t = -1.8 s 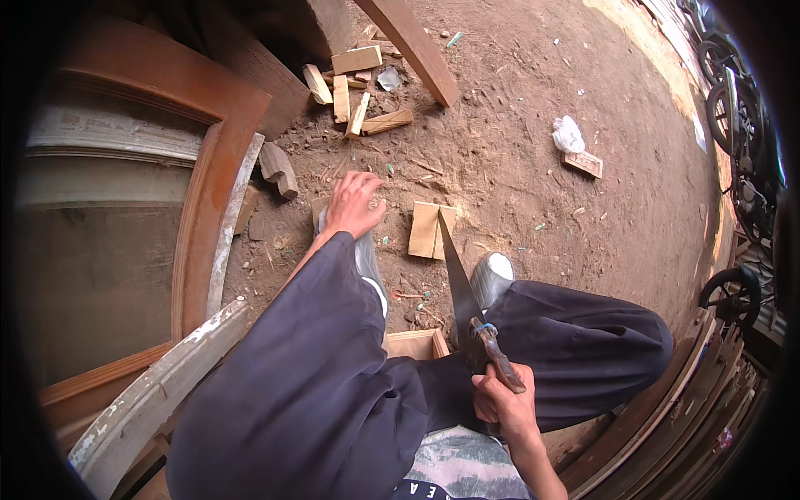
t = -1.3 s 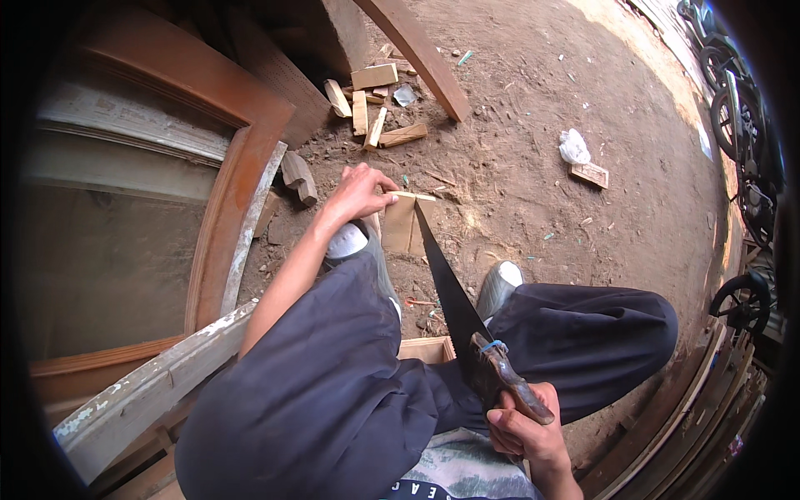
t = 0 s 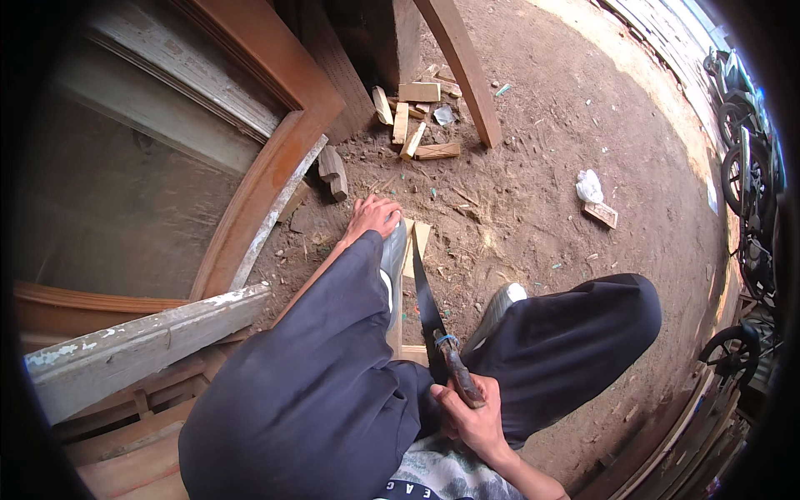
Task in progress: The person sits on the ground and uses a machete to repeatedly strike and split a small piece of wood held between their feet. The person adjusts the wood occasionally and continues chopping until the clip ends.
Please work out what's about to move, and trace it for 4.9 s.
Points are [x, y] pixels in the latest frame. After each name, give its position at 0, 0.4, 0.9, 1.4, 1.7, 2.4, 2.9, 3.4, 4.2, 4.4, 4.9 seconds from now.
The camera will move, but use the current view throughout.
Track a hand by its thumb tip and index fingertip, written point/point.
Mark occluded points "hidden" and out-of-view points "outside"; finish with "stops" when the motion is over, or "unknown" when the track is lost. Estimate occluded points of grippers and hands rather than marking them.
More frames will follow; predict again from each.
hand saw with dark blade and wooden handle: [432, 322] [438, 323] [433, 288] [425, 287] [426, 300] [429, 298] [422, 307] [427, 307] [433, 312] [438, 319] [429, 321]
left hand: [397, 214]/[397, 213] [391, 223]/[387, 210] [391, 235]/[388, 222] [389, 233]/[388, 219] [393, 233]/[391, 220] [394, 235]/[394, 222] [394, 233]/[393, 222] [395, 232]/[392, 223] [402, 233]/[401, 224] stops
right hand: [433, 386]/[450, 406] [448, 373]/[461, 395] [441, 368]/[462, 389] [422, 370]/[439, 394] [425, 379]/[438, 405] [433, 384]/[448, 406] [420, 405]/[438, 412] [435, 399]/[451, 411] [438, 402]/[452, 417] [451, 399]/[460, 421] [432, 389]/[442, 408]

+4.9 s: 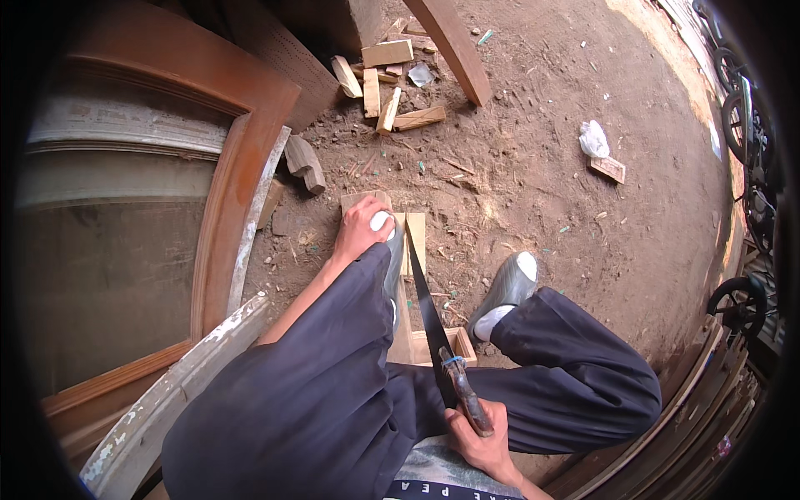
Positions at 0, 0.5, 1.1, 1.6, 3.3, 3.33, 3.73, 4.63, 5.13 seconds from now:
hand saw with dark blade and wooden handle: [435, 332] [428, 319] [436, 336] [430, 313] [438, 314] [440, 315] [437, 326] [448, 335] [445, 334]
right hand: [447, 404]/[459, 420] [442, 393]/[456, 410] [444, 411]/[457, 428] [443, 387]/[457, 403] [462, 388]/[473, 406] [464, 395]/[476, 413] [452, 406]/[469, 419] [464, 418]/[481, 432] [464, 414]/[482, 430]

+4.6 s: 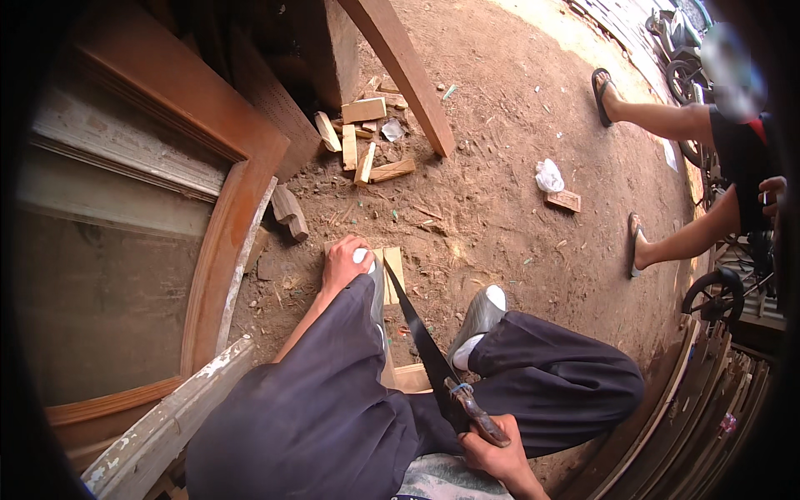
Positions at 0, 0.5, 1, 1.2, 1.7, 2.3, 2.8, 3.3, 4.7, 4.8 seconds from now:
hand saw with dark blade and wooden handle: [432, 357] [430, 356] [418, 339] [419, 357] [432, 350] [417, 342] [421, 358] [428, 347] [431, 355] [421, 341]
right hand: [457, 431]/[474, 442] [457, 427]/[476, 439] [431, 407]/[446, 419] [444, 429]/[460, 440] [452, 420]/[471, 433] [430, 411]/[448, 424] [446, 433]/[465, 445] [448, 409]/[463, 420] [454, 424]/[471, 436] [441, 408]/[457, 421]

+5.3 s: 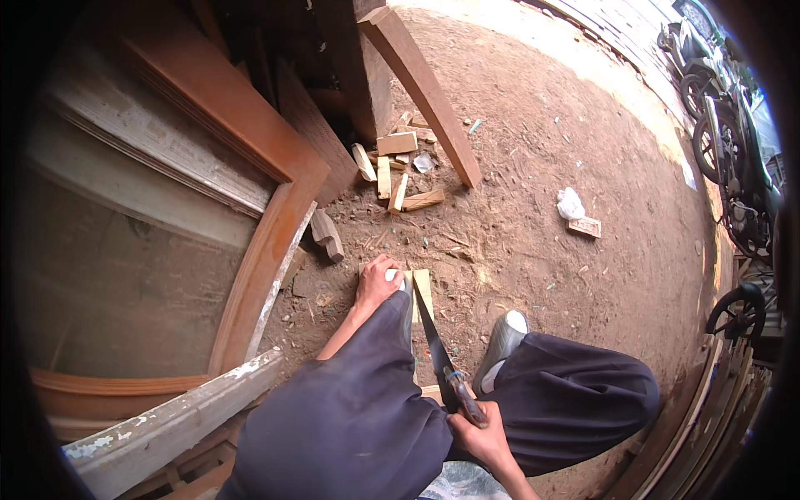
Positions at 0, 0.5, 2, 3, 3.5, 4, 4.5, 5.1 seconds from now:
hand saw with dark blade and wooden handle: [439, 356] [447, 365] [451, 374] [440, 348] [444, 368] [456, 376] [451, 363] [447, 359]
right hand: [453, 420]/[468, 432] [466, 431]/[483, 443] [463, 443]/[481, 455] [450, 417]/[467, 429] [455, 438]/[473, 450] [466, 446]/[482, 458] [456, 427]/[474, 440] [455, 426]/[474, 438]

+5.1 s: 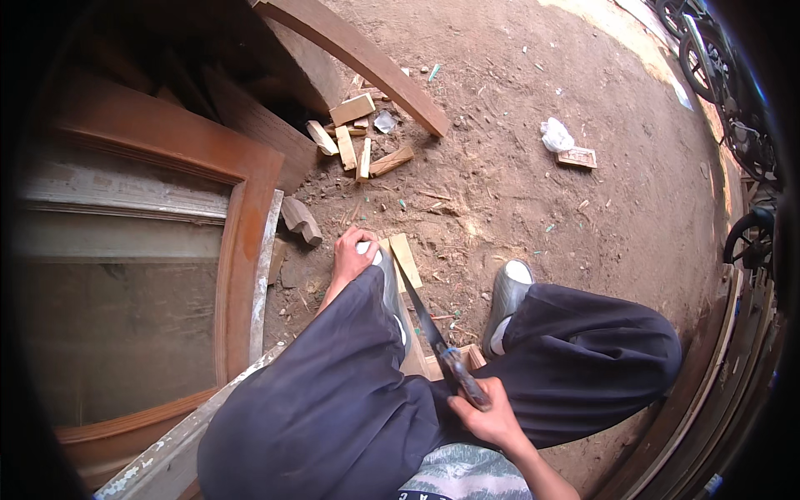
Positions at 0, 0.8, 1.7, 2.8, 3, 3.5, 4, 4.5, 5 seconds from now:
hand saw with dark blade and wooden handle: [432, 334] [433, 330] [439, 355] [433, 316] [434, 332] [435, 330] [420, 342] stops
right hand: [455, 404]/[477, 415] [452, 397]/[470, 409] [466, 424]/[485, 435] [458, 372]/[477, 383] [466, 393]/[489, 403] [463, 400]/[481, 412] [549, 472]/[547, 449] unknown

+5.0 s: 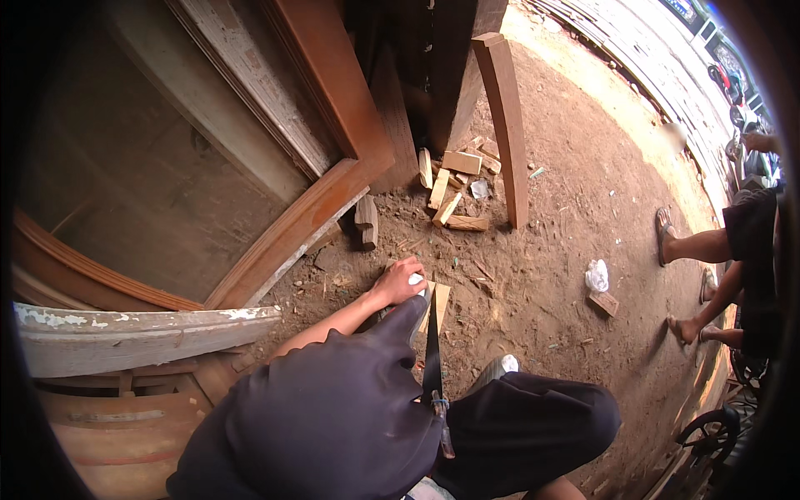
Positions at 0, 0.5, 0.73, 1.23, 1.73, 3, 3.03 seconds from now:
hand saw with dark blade and wooden handle: [432, 375] [432, 375] [432, 375] [439, 368] [439, 370] [445, 389] [445, 385]
left hand: [425, 280]/[422, 274] [420, 282]/[419, 276] [419, 266]/[423, 253] unknown

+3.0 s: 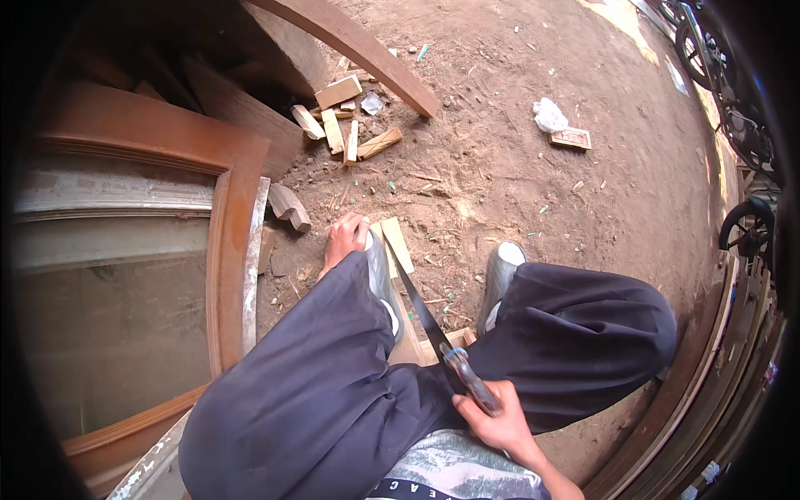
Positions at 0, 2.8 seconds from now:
right hand: [456, 400]/[475, 415] [477, 387]/[498, 401]

